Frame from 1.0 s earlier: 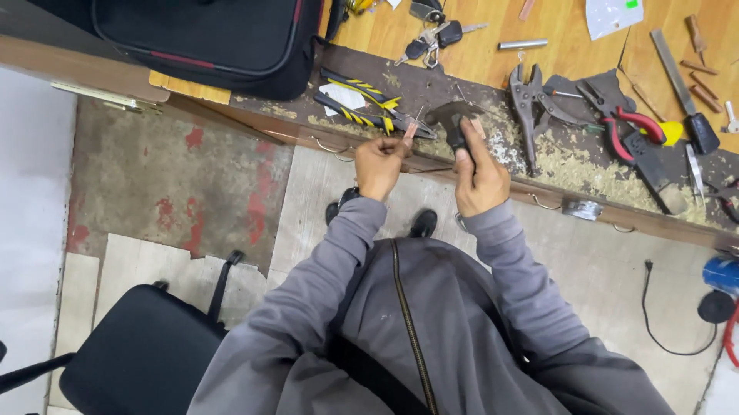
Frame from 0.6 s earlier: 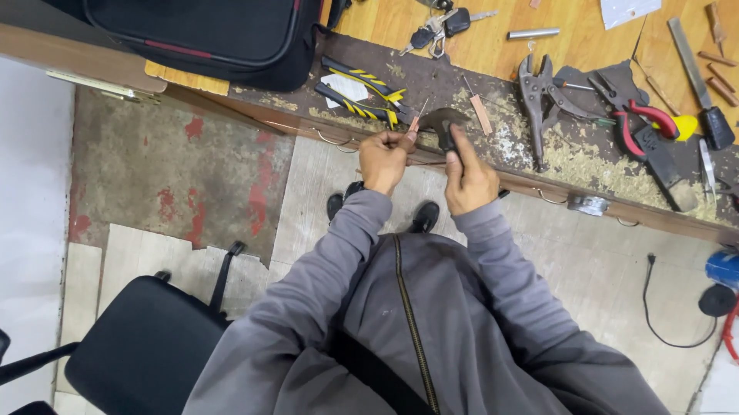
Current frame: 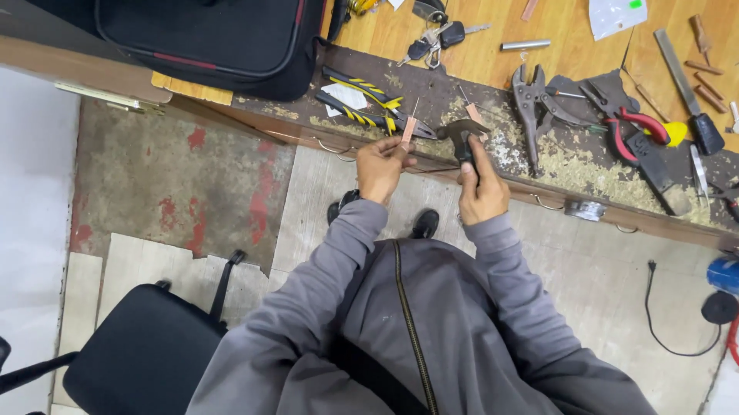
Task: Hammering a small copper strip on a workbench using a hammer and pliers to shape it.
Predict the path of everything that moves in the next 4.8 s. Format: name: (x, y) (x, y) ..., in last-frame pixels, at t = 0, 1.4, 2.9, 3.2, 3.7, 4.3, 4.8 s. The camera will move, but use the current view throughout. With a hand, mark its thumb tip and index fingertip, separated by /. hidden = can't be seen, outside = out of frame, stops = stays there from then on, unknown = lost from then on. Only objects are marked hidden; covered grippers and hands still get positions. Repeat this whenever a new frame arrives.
claw hammer with black handle: (461, 139) (426, 88) (432, 116) (438, 119) (439, 122) (449, 113) (424, 107)
small copper strip with wire tip: (409, 130) (412, 129) (404, 133) (402, 131) (403, 124) (406, 118) (399, 118)
left hand: (408, 145)/(407, 140) (402, 141)/(405, 152) (395, 145)/(397, 156) (393, 146)/(397, 157) (394, 141)/(399, 149) (396, 135)/(398, 139) (396, 126)/(400, 138)
right hand: (470, 163)/(472, 134) (417, 118)/(429, 83) (438, 138)/(444, 110) (440, 144)/(447, 119) (441, 143)/(451, 120) (453, 143)/(465, 111) (427, 131)/(435, 106)

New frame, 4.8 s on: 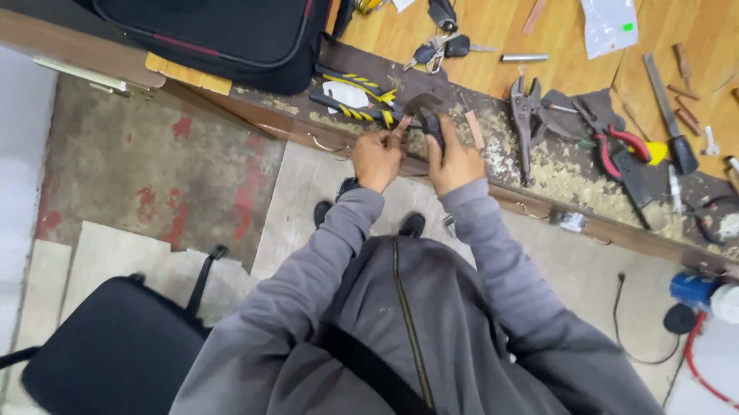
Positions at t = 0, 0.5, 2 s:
claw hammer with black handle: (428, 116) (456, 109) (428, 130)
right hand: (430, 140)/(439, 116) (454, 132)/(463, 106) (429, 155)/(433, 128)

